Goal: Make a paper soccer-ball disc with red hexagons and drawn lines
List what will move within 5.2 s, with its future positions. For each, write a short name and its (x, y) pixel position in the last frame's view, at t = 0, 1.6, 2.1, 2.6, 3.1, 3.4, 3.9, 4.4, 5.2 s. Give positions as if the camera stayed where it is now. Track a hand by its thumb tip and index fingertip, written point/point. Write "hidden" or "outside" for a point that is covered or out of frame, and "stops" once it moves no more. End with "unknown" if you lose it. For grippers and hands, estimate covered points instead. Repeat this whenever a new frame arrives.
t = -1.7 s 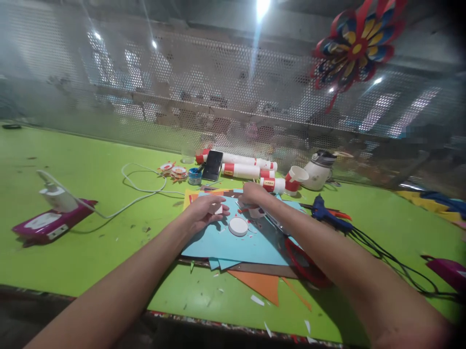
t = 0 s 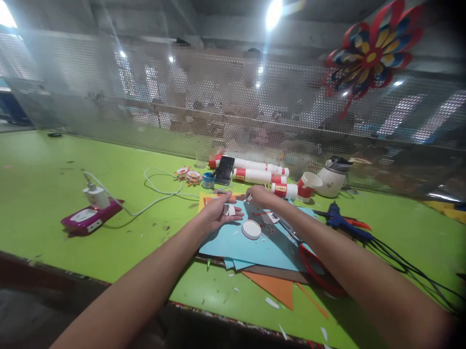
small white paper pieces: (230, 210) (198, 191) stops
red and yellow printed cup cutout: (269, 217) (269, 217) (269, 217) (269, 217) (265, 217) (268, 210) (276, 211) (271, 212) (263, 225)
white paper disc: (251, 229) (251, 229) (252, 227) (242, 224) (241, 227) stops
left hand: (231, 192)/(236, 200) (212, 170)/(210, 170) (257, 239)/(261, 222) (250, 232)/(248, 214) (252, 218)/(249, 214) (248, 216)/(247, 212) (247, 214)/(245, 212) (248, 212)/(247, 212) (265, 225)/(261, 226)
right hand: (243, 202)/(243, 197) (298, 206)/(300, 216) (309, 242)/(309, 235) (311, 225)/(308, 226) (265, 219)/(264, 212) (264, 212)/(264, 206) (281, 209)/(275, 207) (277, 211)/(272, 209) (264, 219)/(260, 217)

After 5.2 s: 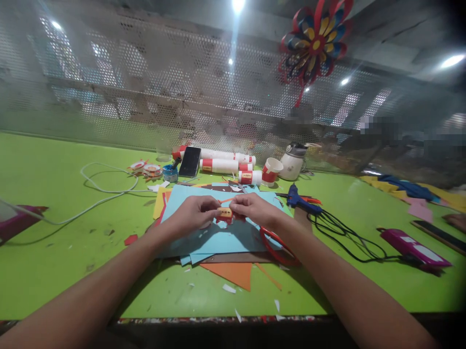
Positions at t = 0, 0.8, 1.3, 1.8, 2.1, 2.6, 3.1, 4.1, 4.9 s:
scissors with red and yellow handles: (267, 236) (267, 236) (261, 223) (269, 212) (249, 223) (231, 224) (229, 223) (235, 224) (249, 229)
red and yellow printed cup cutout: (225, 213) (222, 212) (205, 189) (201, 184) (190, 173) (203, 180) (203, 181) (200, 184) (211, 195)
left hand: (224, 212)/(221, 215) (223, 210)/(219, 214) (209, 189)/(204, 192) (203, 184)/(199, 186) (194, 174)/(189, 177) (207, 182)/(204, 184) (208, 182)/(206, 184) (206, 182)/(202, 186) (215, 198)/(211, 199)
right hand: (224, 207)/(221, 206) (223, 209)/(222, 213) (280, 240)/(266, 222) (278, 228)/(272, 213) (250, 230)/(250, 223) (231, 232)/(235, 227) (232, 228)/(233, 225) (238, 230)/(238, 227) (250, 240)/(250, 240)

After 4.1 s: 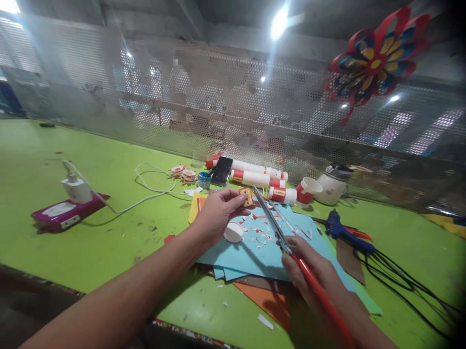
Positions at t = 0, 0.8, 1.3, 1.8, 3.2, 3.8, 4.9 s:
scissors with red and yellow handles: (285, 248) (301, 258) (302, 259) (301, 258) (298, 255) (295, 256) (302, 253)
red and yellow printed cup cutout: (246, 197) (258, 211) (257, 213) (256, 214) (248, 208) (258, 206) (262, 197)
left hand: (251, 196)/(245, 199) (261, 214)/(255, 214) (261, 215)/(255, 217) (260, 216)/(254, 218) (251, 203)/(242, 205) (259, 207)/(250, 208) (260, 201)/(257, 207)
right hand: (281, 254)/(277, 250) (296, 270)/(292, 269) (304, 273)/(289, 269) (301, 271)/(289, 268) (291, 262)/(286, 268) (290, 266)/(283, 267) (302, 267)/(288, 264)

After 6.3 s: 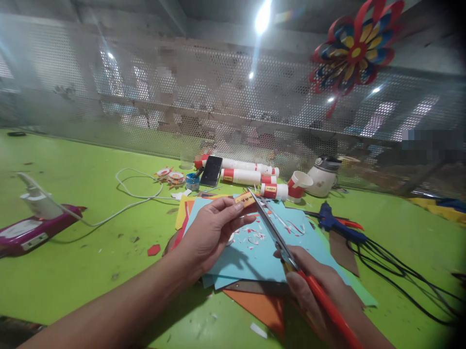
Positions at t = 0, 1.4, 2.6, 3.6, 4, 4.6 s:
scissors with red and yellow handles: (288, 260) (283, 249) stops
red and white paper cup: hidden hidden (272, 168) (277, 195) (267, 207) (225, 174)
left hand: (245, 204)/(243, 208) (204, 189)/(206, 185) (224, 212)/(228, 212) (257, 222)/(265, 216) (252, 201)/(264, 207) (216, 176)/(218, 176)
right hand: (283, 268)/(274, 259) (283, 261)/(282, 248) (271, 157)/(275, 154) (298, 206)/(292, 199) (293, 220)/(287, 211) (292, 211)/(285, 201)

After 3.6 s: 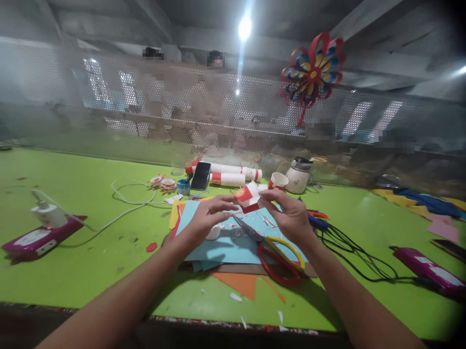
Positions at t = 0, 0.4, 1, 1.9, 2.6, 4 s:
scissors with red and yellow handles: (261, 240) (261, 240) (261, 240) (261, 242) (268, 218) (249, 193)
red and white paper cup: (248, 196) (240, 205) (208, 181) (206, 187) (210, 188) (242, 220)
left hand: (233, 218)/(239, 212) (229, 202)/(238, 205) (201, 183)/(203, 183) (200, 188)/(200, 189) (211, 191)/(211, 193) (227, 204)/(228, 220)
right hand: (264, 203)/(259, 198) (259, 214)/(253, 208) (262, 207)/(258, 200) (272, 254)/(262, 238) (272, 234)/(262, 217) (245, 208)/(236, 195)

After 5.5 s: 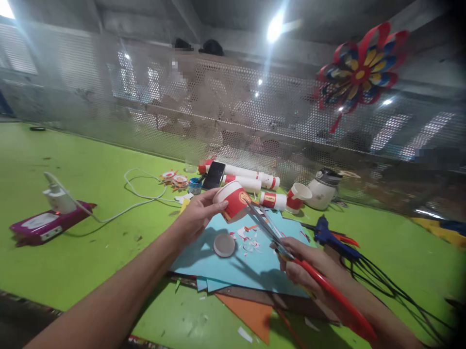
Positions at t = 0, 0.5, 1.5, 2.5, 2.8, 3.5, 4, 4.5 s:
scissors with red and yellow handles: (285, 252) (283, 253) (280, 253) (279, 250) (280, 250) (276, 261) stops
left hand: (231, 204)/(234, 191) (237, 209)/(240, 195) (237, 209)/(241, 196) (238, 209)/(242, 195) (233, 205)/(237, 205) (232, 202)/(236, 194) stops
right hand: (284, 264)/(274, 257) (280, 259)/(266, 254) (275, 258)/(261, 250) (272, 256)/(262, 256) (275, 252)/(265, 254) (269, 270)/(261, 263) (266, 267)/(257, 262) (265, 266)/(261, 267)

